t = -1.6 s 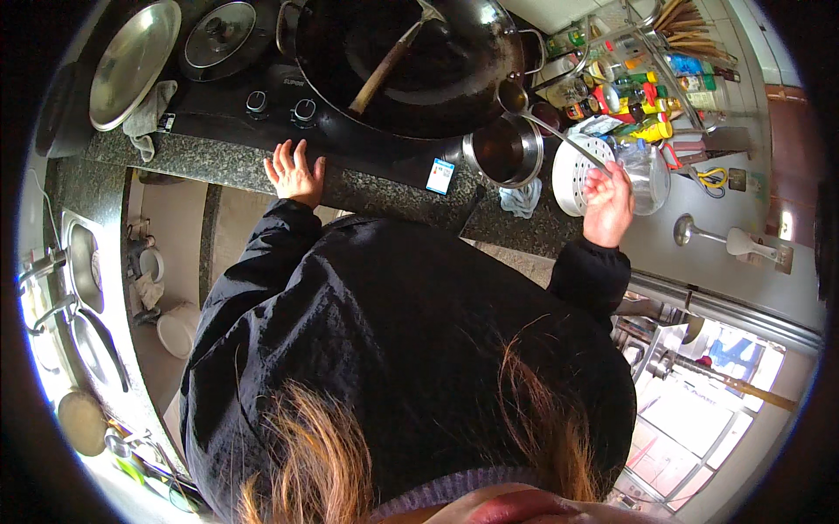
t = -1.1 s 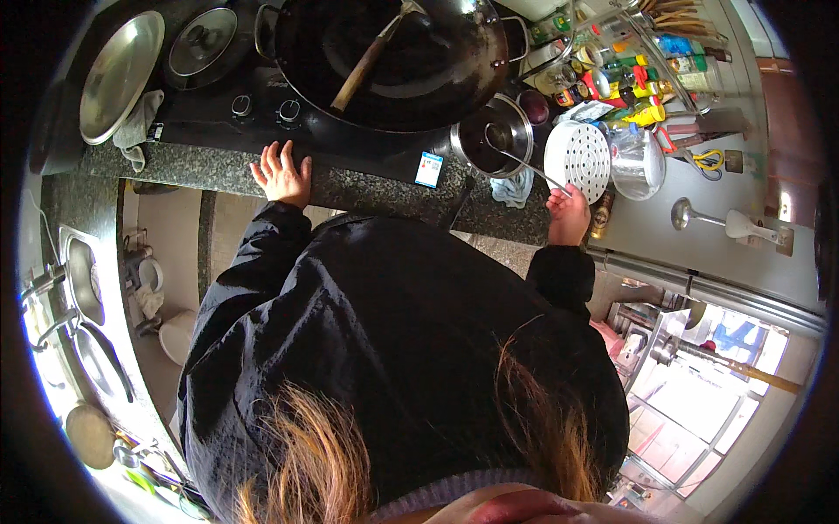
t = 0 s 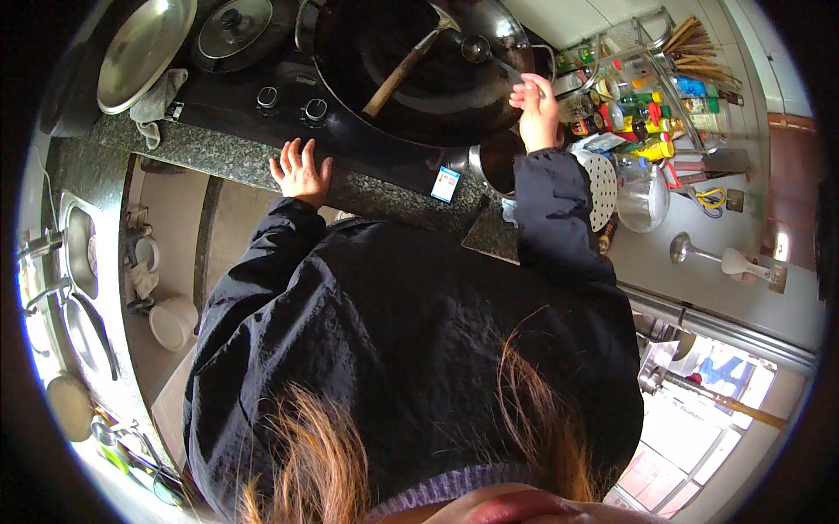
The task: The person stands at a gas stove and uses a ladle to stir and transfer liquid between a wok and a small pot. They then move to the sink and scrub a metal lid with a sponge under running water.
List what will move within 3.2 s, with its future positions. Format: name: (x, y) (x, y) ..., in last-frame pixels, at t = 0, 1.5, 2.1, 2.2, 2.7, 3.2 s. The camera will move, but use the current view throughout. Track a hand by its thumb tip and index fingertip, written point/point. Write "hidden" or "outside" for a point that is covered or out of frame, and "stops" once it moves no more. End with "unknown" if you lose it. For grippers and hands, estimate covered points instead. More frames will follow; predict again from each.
long-handled steel ladle: (499, 62) (556, 174) (551, 182) (545, 194) (512, 89) (462, 78)
left hand: (328, 161)/(311, 140) (325, 159)/(310, 139) (322, 156)/(304, 135) (319, 152)/(297, 132) stops
right hand: (529, 80)/(522, 76) (609, 214)/(599, 205) (572, 235)/(570, 224) (586, 232)/(577, 225) (561, 109)/(550, 104) (506, 78)/(496, 76)

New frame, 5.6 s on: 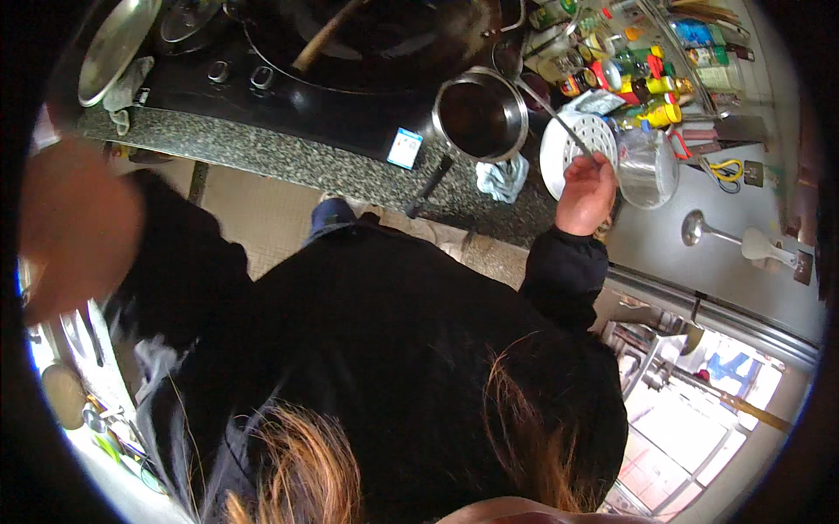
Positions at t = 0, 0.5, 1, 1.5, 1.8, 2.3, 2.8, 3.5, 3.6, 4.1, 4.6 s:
long-handled steel ladle: (553, 115) (442, 5) (400, 37) (480, 64) (525, 129) (520, 155) (464, 24) (408, 46) (419, 47) (539, 115) (527, 139)
left hand: (85, 137)/(107, 95) (288, 126)/(262, 112) unknown
right hand: (609, 166)/(593, 152) (472, 11)/(465, 9) (460, 23)/(448, 25) (581, 93)/(564, 85) (605, 168)/(589, 159) (582, 188)/(569, 186) (520, 46)/(510, 41) (487, 36)/(473, 38) (509, 45)/(492, 45) (616, 161)/(601, 152) (548, 191)/(548, 179)

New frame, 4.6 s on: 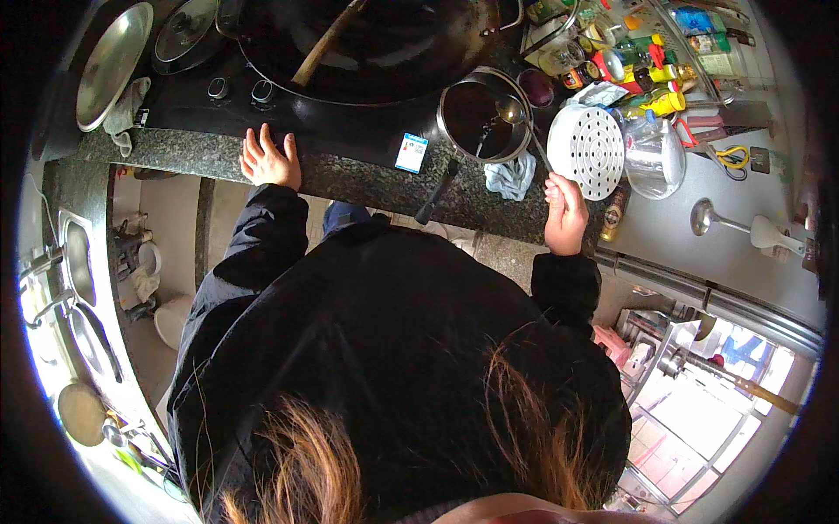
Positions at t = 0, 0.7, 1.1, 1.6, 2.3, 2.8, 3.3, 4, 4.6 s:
long-handled steel ladle: (534, 138) (491, 43) (421, 7) (401, 42) (532, 128) (520, 147) (476, 38) (397, 52) (528, 91)
right hand: (557, 189)/(556, 177) (568, 69)/(556, 65) (451, 9)/(449, 9) (482, 21)/(469, 26) (612, 165)/(597, 159) (590, 179)/(571, 177) (550, 68)/(537, 62) (468, 28)/(454, 34) (626, 130)/(607, 125)

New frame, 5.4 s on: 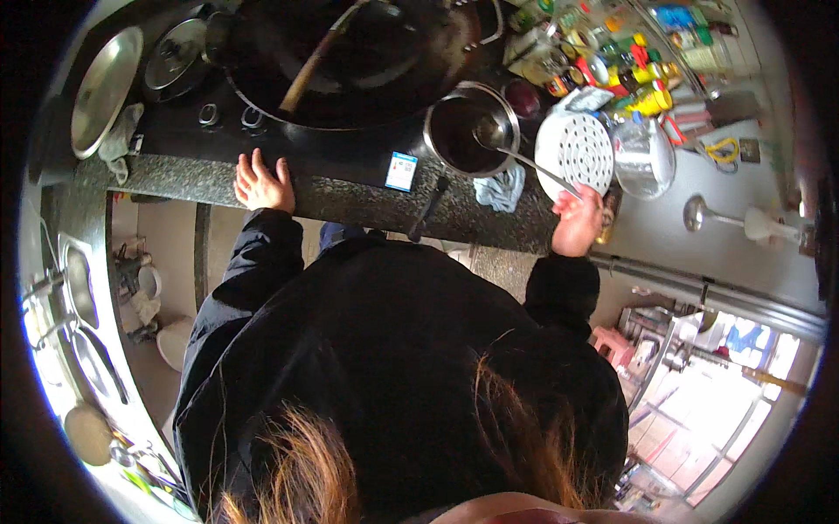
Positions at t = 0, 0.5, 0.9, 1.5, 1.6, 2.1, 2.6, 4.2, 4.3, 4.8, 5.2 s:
long-handled steel ladle: (522, 159) (432, 38) (387, 50) (470, 74) (503, 92) (504, 152) (517, 153) (532, 121) (528, 142) (523, 139) (534, 95)
right hand: (589, 190)/(578, 185) (488, 38)/(478, 37) (436, 36)/(427, 39) (578, 97)/(559, 91) (608, 126)/(589, 120) (552, 190)/(543, 181) (588, 189)/(576, 184) (615, 157)/(599, 150) (590, 177)/(580, 169) (565, 191)/(557, 182) (627, 139)/(609, 137)

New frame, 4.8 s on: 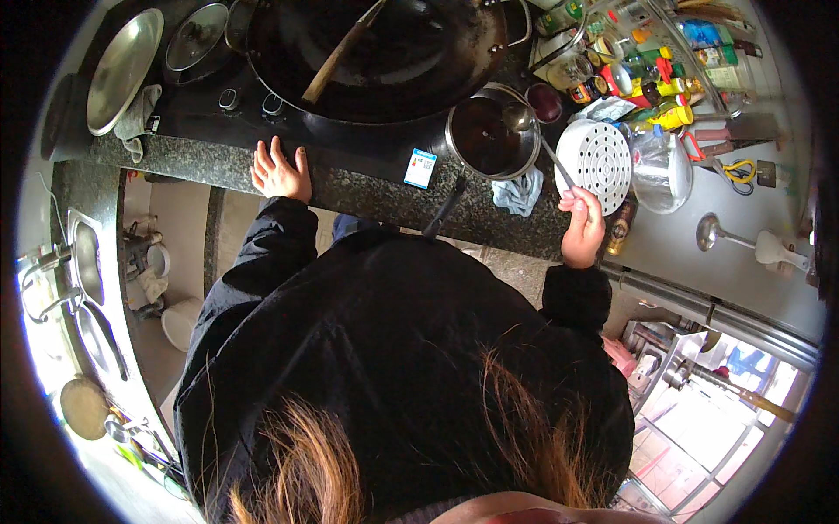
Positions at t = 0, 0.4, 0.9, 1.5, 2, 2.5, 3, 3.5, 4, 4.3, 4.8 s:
long-handled steel ladle: (544, 145) (558, 102) (421, 20) (438, 69) (547, 134) (547, 141) (518, 77) (434, 22) (420, 69) (509, 87) (543, 145)
right hand: (583, 201)/(575, 191) (648, 153)/(630, 149) (458, 37)/(454, 33) (544, 68)/(525, 68) (625, 178)/(611, 169) (580, 201)/(574, 189) (608, 126)/(592, 118) (479, 33)/(470, 29) (515, 51)/(497, 53) (624, 119)/(605, 110) (593, 196)/(585, 183)

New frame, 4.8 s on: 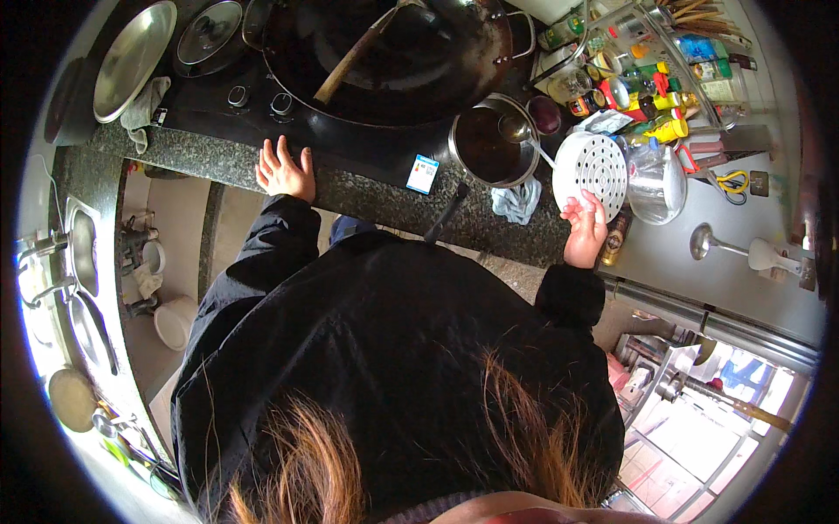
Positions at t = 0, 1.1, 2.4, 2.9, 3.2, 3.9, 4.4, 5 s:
long-handled steel ladle: (543, 155) (459, 44) (547, 141) (544, 161) (549, 177) (435, 31) (426, 80) (544, 157)
right hand: (590, 204)/(583, 192) (511, 55)/(503, 57) (628, 187)/(613, 180) (569, 222)/(566, 211) (608, 214)/(596, 206) (468, 41)/(461, 37) (516, 62)/(498, 67) (616, 198)/(603, 188)

